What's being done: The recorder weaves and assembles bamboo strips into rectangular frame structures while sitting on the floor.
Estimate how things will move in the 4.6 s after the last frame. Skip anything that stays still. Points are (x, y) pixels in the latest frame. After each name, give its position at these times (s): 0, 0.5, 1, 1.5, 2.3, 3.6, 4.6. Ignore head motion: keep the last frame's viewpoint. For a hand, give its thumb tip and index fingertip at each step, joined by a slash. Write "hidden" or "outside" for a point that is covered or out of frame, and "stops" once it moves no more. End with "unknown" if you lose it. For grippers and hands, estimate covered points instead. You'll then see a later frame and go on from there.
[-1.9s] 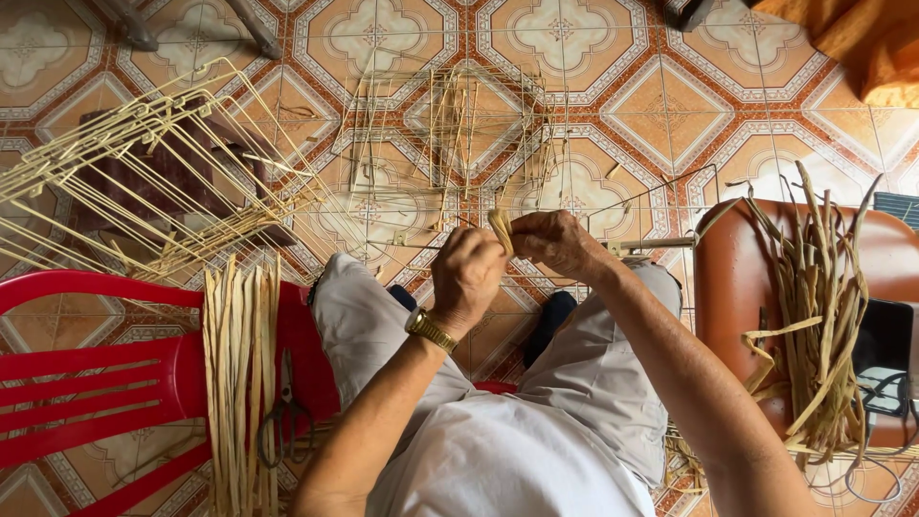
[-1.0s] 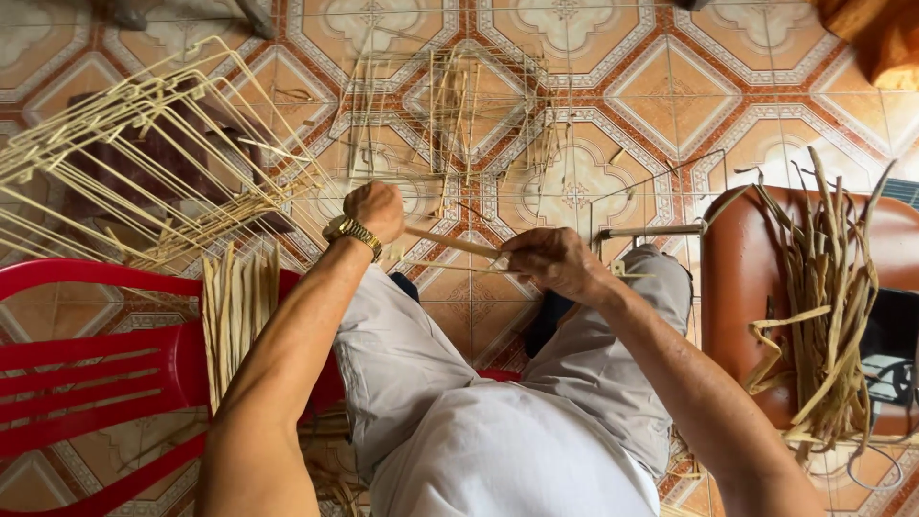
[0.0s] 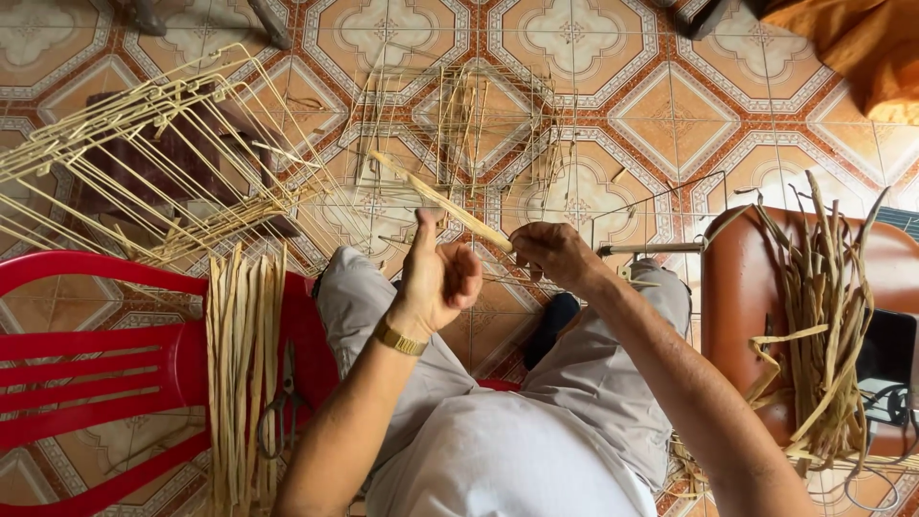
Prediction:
short dried fiber strip: (452, 210) (492, 293) (486, 240) (497, 258) (452, 262) (470, 186) (484, 270)
rectangular wire frame: (481, 267) (477, 266) (486, 268) (487, 268) (478, 267) (491, 252) (477, 246)
left hand: (420, 214)/(475, 272) (491, 280)/(492, 293) (481, 243)/(481, 246) (505, 279)/(499, 268) (421, 227)/(414, 213) (493, 203)/(472, 222) (476, 295)/(479, 293)
right hand: (516, 242)/(509, 247) (516, 243)/(508, 247) (515, 246)/(511, 247) (514, 248)/(510, 254) (502, 251)/(498, 265) (517, 231)/(506, 236) (499, 240)/(493, 223)

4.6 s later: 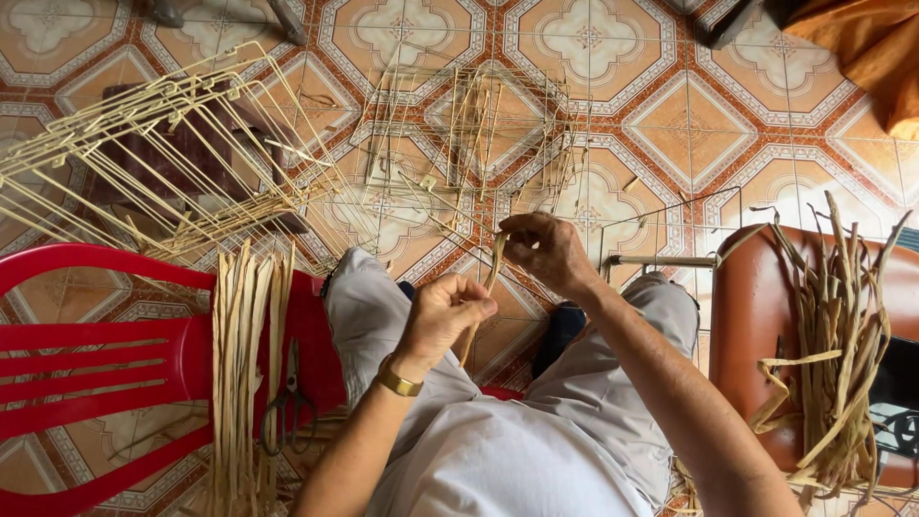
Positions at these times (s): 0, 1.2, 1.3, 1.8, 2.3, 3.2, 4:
short dried fiber strip: (491, 276) (493, 220) (494, 218) (498, 224) (506, 265) (507, 308) (505, 324)
rectangular wire frame: (485, 251) (480, 235) (482, 233) (484, 235) (487, 245) (495, 272) (495, 275)
left hand: (483, 300)/(486, 298) (478, 228)/(477, 221) (482, 225)/(483, 222) (489, 230)/(483, 224) (512, 293)/(513, 301) (509, 345)/(507, 348) (505, 364)/(511, 369)
right hand: (508, 246)/(502, 229) (504, 225)/(509, 222) (503, 228)/(506, 224) (504, 233)/(507, 223) (519, 252)/(508, 246) (528, 266)/(505, 276) (515, 282)/(503, 291)

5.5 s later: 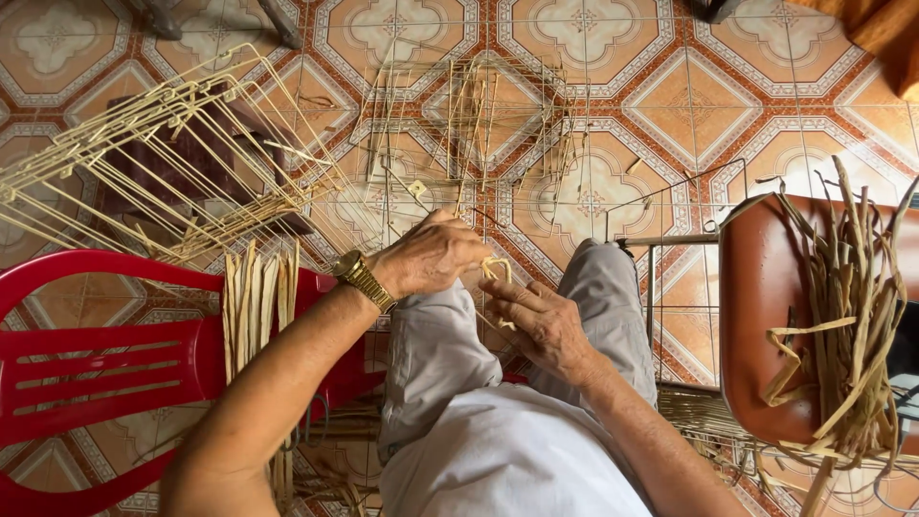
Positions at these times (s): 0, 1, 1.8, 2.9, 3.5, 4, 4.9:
metal scissors: (316, 408) (316, 408) (316, 408) (316, 408) (304, 382) (298, 369) (309, 370)
short dried fiber strip: (497, 270) (510, 281) (516, 275) (516, 282) (520, 272) (506, 226) (502, 221)
rectangular wire frame: (467, 266) (478, 270) (482, 265) (483, 269) (482, 253) (487, 227) (484, 233)
left hand: (477, 258)/(491, 257) (494, 271)/(492, 266) (496, 278)/(486, 271) (494, 281)/(479, 274) (501, 268)/(490, 266) (312, 390)/(300, 381) (316, 397)/(311, 391)
right hand: (499, 324)/(498, 303) (519, 326)/(516, 314) (531, 322)/(525, 310) (524, 320)/(532, 319) (537, 291)/(529, 296) (536, 230)/(526, 232) (531, 217)/(525, 222)

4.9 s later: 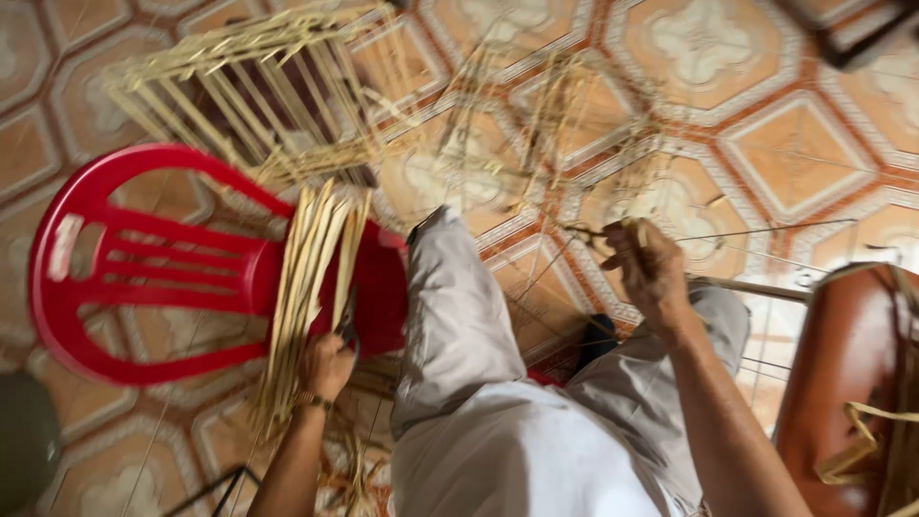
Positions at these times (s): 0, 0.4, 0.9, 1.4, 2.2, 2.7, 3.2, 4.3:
metal scissors: (346, 325) (353, 334) (540, 315) (547, 293) (561, 208) (563, 210) (437, 212) (276, 308)
short dried fiber strip: (583, 230) (574, 230) (588, 233) (586, 232) (604, 233) hidden hidden hidden
rectangular wire frame: (560, 237) (548, 233) (565, 234) (563, 229) (557, 235) (544, 260) (523, 228) hidden
left hand: (344, 350)/(340, 343) (376, 351)/(363, 327) (534, 334)/(550, 331) (537, 310)/(557, 317) (536, 227)/(540, 194) (536, 234)/(536, 199) (454, 226)/(434, 200) (329, 350)/(326, 341)
right hand: (616, 233)/(606, 236) (602, 226)/(588, 232) (626, 224)/(605, 228) (624, 226)/(604, 229) (658, 217)/(634, 226) (647, 343)/(642, 298) (641, 291)/(632, 277) (468, 90)/(488, 81)

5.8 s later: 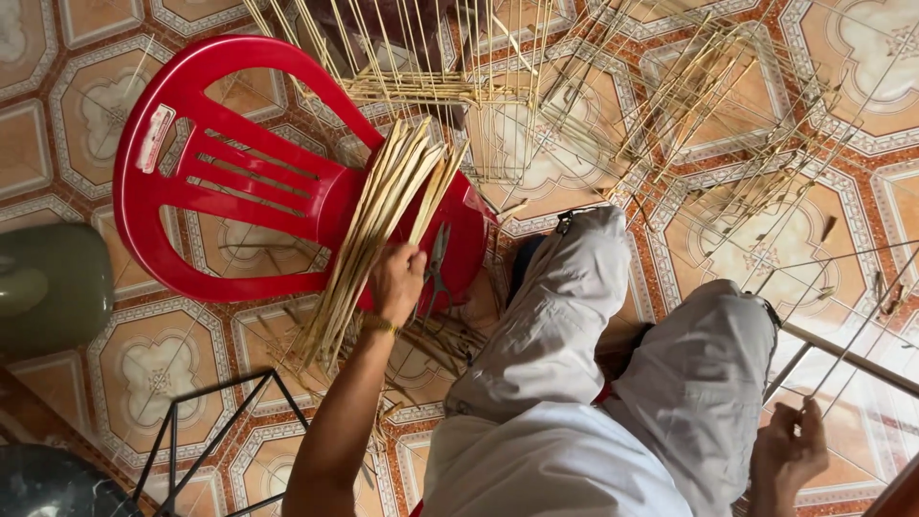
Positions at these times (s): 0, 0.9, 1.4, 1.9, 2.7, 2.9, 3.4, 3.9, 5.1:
rectangular wire frame: (818, 244) (854, 235) (889, 229) outside (719, 413) (711, 403) (720, 398) (728, 402) (726, 410)
long dried fiber strip: hidden hidden hidden (362, 205) (643, 333) (661, 337) (669, 337) (673, 338) (893, 441)
left hand: (426, 257)/(418, 251) (416, 217)/(417, 214) (416, 212)/(410, 203) (363, 203)/(368, 210) (697, 313)/(697, 315) (761, 292)/(765, 294) (779, 275)/(782, 277) (774, 283)/(774, 289) (805, 293)/(787, 309)
right hand: (795, 408)/(804, 398) (872, 398)/(860, 390) outside outside outside (902, 245)/(891, 246) (901, 242)/(888, 237) outside (869, 297)/(863, 267)

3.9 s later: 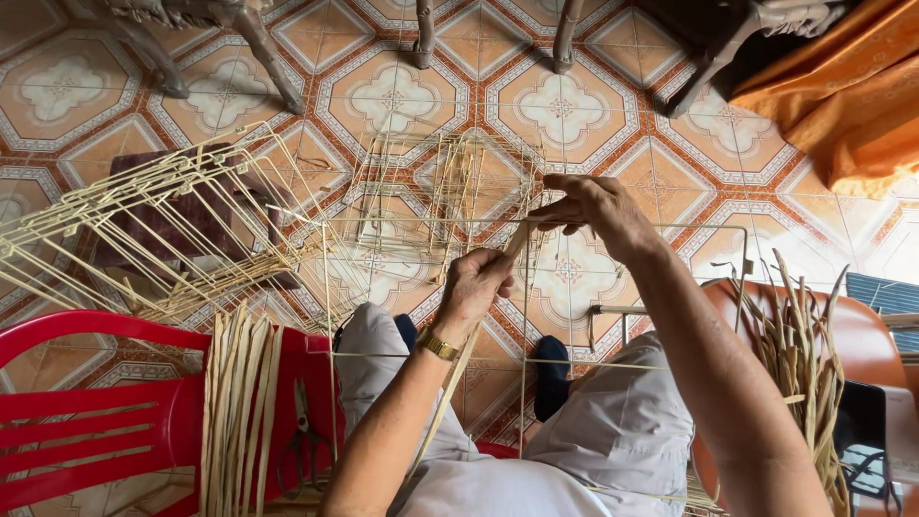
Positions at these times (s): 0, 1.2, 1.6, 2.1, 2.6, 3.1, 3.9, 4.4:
long dried fiber strip: (471, 336) (612, 317) (566, 320) (508, 246) (576, 323) (522, 297) (539, 292) (548, 293)
left hand: (508, 260)/(513, 264) (515, 257)/(519, 272) (526, 234)/(536, 240) (490, 251)/(485, 257) (581, 350)/(576, 355) (517, 243)/(522, 254) (549, 318)/(546, 320) (506, 255)/(512, 256)
right hand: (561, 186)/(545, 182) (540, 240)/(528, 224) (537, 235)/(530, 227) (536, 229)/(536, 237) (534, 253)/(533, 247) (535, 242)/(532, 224) (551, 255)/(563, 240) (562, 299)/(561, 315)

